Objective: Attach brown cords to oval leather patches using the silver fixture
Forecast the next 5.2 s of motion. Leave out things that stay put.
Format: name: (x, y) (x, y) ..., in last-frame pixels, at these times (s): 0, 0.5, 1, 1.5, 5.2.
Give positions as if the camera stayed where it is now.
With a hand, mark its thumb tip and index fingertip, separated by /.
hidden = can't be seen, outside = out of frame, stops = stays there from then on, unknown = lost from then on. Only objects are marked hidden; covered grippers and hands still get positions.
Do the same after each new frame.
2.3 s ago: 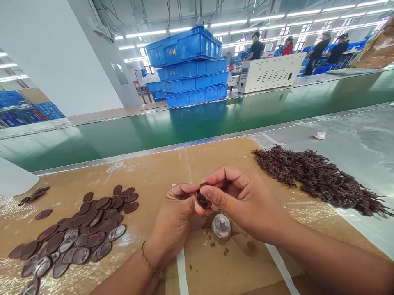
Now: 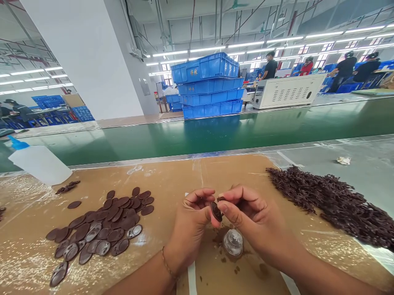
brown oval leather patch with cord: (217, 211) (216, 211) (216, 212) (216, 211) outside
right hand: (220, 205)/(220, 205) (220, 204)/(220, 206) (220, 204)/(221, 205) (219, 204)/(222, 206) outside

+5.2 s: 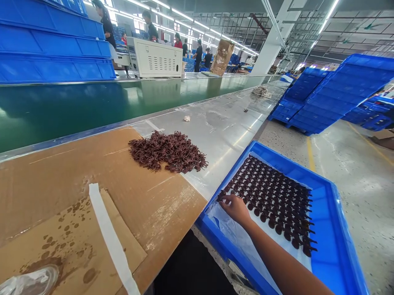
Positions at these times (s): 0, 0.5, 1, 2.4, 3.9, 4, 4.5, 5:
right hand: (220, 200)/(222, 199) (236, 186)/(235, 188) (154, 169)/(156, 172) outside/(5, 294) outside outside outside outside

